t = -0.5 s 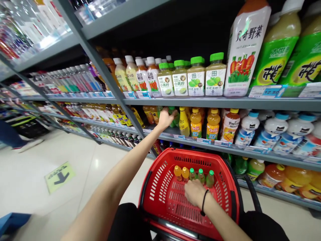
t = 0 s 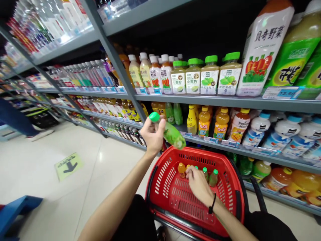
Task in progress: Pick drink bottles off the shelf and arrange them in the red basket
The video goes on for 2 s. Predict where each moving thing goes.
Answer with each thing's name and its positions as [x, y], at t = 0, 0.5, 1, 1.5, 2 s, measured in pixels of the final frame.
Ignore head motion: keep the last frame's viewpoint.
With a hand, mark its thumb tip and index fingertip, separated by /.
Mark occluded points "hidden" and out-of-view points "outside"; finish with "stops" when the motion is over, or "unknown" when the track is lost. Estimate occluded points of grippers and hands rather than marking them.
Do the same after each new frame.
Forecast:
green apple drink bottle: [170, 132] [188, 167] [189, 163] [188, 169] [190, 170]
left hand: [165, 120]/[163, 119] [182, 157]/[182, 146] [183, 165]/[181, 145] [180, 164]/[177, 147] [185, 171]/[180, 151]
right hand: [191, 172]/[186, 173] [197, 170]/[188, 178] [196, 167]/[192, 172] [193, 170]/[184, 193] [191, 171]/[184, 185]

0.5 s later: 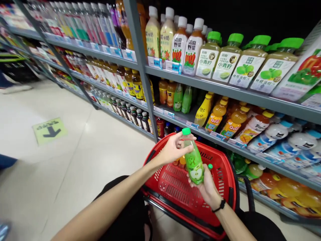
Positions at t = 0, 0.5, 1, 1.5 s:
left hand: [195, 148]/[194, 137] [196, 156]/[195, 135] [196, 156]/[191, 136] [199, 164]/[195, 142]
right hand: [200, 163]/[191, 169] [204, 160]/[197, 164] [202, 163]/[188, 184] [199, 163]/[187, 175]

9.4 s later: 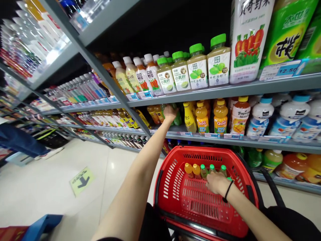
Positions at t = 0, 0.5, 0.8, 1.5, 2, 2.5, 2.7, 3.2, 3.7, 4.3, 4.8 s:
green apple drink bottle: [176, 116] [172, 119] [175, 157] [180, 178] [182, 178] [184, 173] [185, 175] [175, 163] [172, 163] stops
left hand: [178, 108]/[170, 106] [175, 118]/[170, 120] [169, 135]/[172, 135] [186, 158]/[184, 158] [189, 163]/[187, 159] [183, 162]/[184, 152] [184, 167]/[184, 156] [173, 144]/[174, 144] [156, 140]/[167, 141] [150, 142]/[166, 139] [154, 144]/[165, 143]
right hand: [208, 183]/[209, 184] [208, 184]/[210, 187] [200, 156]/[193, 165] [180, 192]/[185, 189] [180, 191]/[186, 190] [191, 179]/[189, 178] [196, 181]/[192, 180] [189, 171]/[179, 181] [186, 185]/[191, 164] [186, 187]/[191, 165] [196, 169]/[182, 180]

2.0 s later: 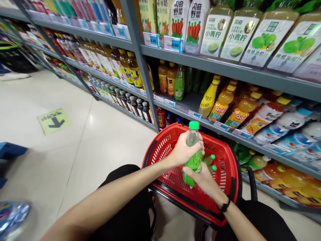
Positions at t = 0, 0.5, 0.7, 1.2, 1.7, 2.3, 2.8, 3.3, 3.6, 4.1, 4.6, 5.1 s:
green apple drink bottle: [192, 157] [195, 152] [195, 155] [189, 139] [185, 138] [185, 138] [187, 138] [193, 138] [188, 138] [181, 141] stops
left hand: [205, 144]/[201, 140] [203, 142]/[202, 132] [205, 147]/[203, 136] [190, 119]/[186, 120] [174, 107]/[181, 114] [168, 106]/[183, 111] [172, 110]/[182, 115] [182, 114]/[184, 116] [177, 111]/[183, 115] [165, 106]/[181, 112] [162, 105]/[182, 114] [162, 106]/[183, 115]
right hand: [183, 167]/[186, 167] [197, 159]/[190, 157] [201, 163]/[190, 160] [202, 152]/[185, 158] [189, 164]/[199, 146] [190, 165]/[199, 147] [210, 152]/[188, 158] [215, 151]/[195, 173] [210, 150]/[187, 159] [190, 163]/[189, 155] [184, 167]/[190, 152] [189, 163]/[188, 156]

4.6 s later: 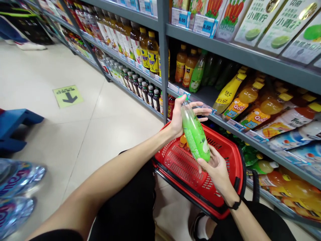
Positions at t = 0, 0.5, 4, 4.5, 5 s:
green apple drink bottle: [195, 133] [196, 133] [211, 165] stops
green apple drink bottle: [197, 74] [197, 74] [197, 74] [197, 81] [199, 80]
left hand: [186, 92]/[203, 105] [186, 93]/[204, 106] [197, 91]/[199, 89] [205, 66]/[200, 64] [206, 79]/[201, 79]
right hand: [197, 159]/[202, 145] [203, 155]/[200, 149] [200, 173]/[200, 175] [188, 181]/[182, 181] [189, 183]/[186, 183]

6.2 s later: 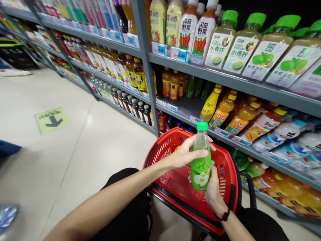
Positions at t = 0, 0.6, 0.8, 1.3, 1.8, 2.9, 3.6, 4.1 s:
green apple drink bottle: [201, 159] [200, 154] [205, 161] [204, 160] [203, 159] [201, 157] [193, 148] [194, 147]
left hand: [212, 155]/[211, 144] [214, 161]/[204, 135] [211, 171]/[209, 139] [211, 168]/[209, 138] [210, 166]/[208, 137] [209, 157]/[204, 135] [194, 129]/[194, 128] [192, 128]/[195, 130]
right hand: [210, 160]/[195, 164] [203, 159]/[194, 165] [201, 163]/[192, 166] [204, 160]/[190, 165] [203, 160]/[190, 167] [205, 158]/[189, 165] [197, 168]/[194, 159] [196, 166]/[209, 152]

